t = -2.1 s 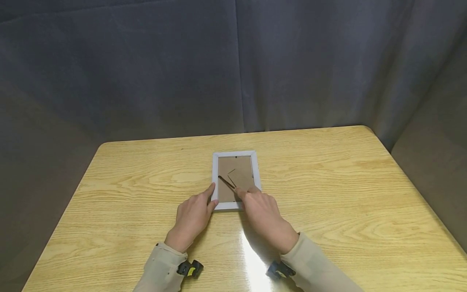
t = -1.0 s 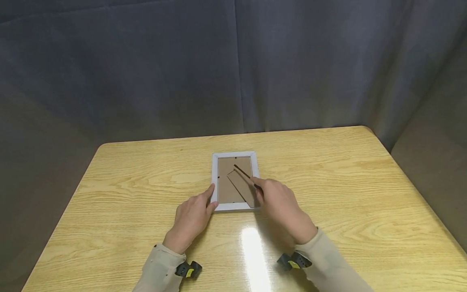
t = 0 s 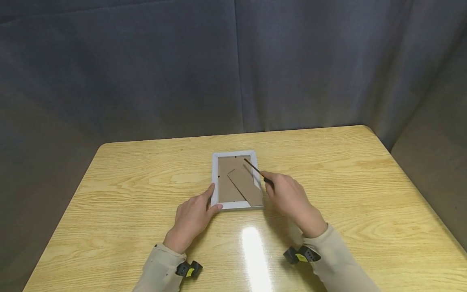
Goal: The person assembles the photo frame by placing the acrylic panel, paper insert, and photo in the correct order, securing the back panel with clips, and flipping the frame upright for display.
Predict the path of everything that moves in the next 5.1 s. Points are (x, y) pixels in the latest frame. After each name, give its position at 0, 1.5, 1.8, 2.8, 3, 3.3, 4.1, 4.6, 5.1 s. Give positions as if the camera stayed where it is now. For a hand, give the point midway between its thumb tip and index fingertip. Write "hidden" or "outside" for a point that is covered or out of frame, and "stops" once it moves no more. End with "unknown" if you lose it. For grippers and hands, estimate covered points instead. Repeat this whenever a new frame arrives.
black and yellow screwdriver: (266, 178) (260, 185) (259, 185) (258, 185) (258, 185) (258, 185) (260, 188) (259, 191) (259, 192)
right hand: (262, 175) (260, 183) (259, 185) (258, 186) (258, 186) (258, 187) (258, 185) (256, 187) (256, 188)

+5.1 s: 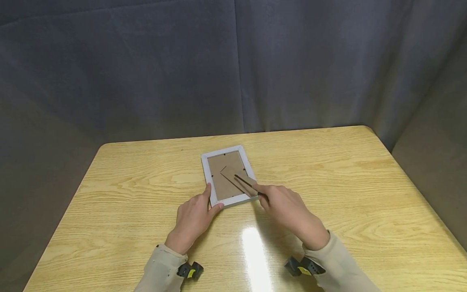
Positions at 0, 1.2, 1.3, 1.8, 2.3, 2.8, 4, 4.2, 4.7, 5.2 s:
black and yellow screwdriver: (259, 192) (258, 198) (258, 199) (259, 203) stops
right hand: (256, 188) (256, 196) (257, 197) (257, 201) stops

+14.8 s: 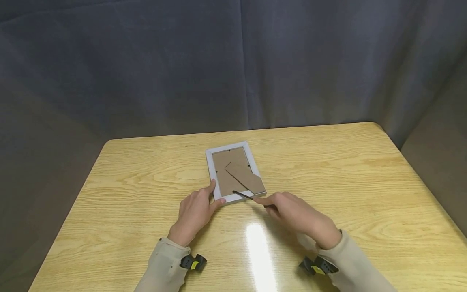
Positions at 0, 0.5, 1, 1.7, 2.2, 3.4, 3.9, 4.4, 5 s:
black and yellow screwdriver: (263, 204) (263, 200) (265, 198) (291, 175) (302, 172) (310, 173) (312, 175) stops
right hand: (261, 199) (261, 197) (262, 194) (286, 171) (296, 167) (304, 171) (306, 172) (304, 174) (284, 169)

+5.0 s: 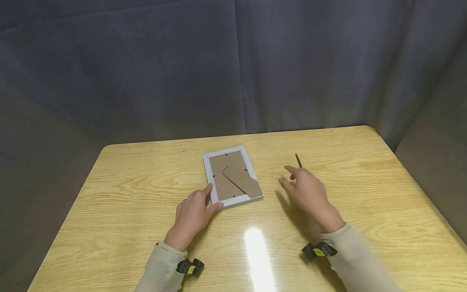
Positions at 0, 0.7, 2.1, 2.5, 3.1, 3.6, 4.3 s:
gray photo frame: (231, 175) (232, 175) (237, 166) (251, 162) (255, 165) stops
left hand: (219, 191) (220, 191) (220, 174) (237, 181) (246, 187) (256, 198) (225, 176)
right hand: (280, 172) (257, 187) (254, 178) (262, 164) (262, 161) (259, 166) (275, 162)

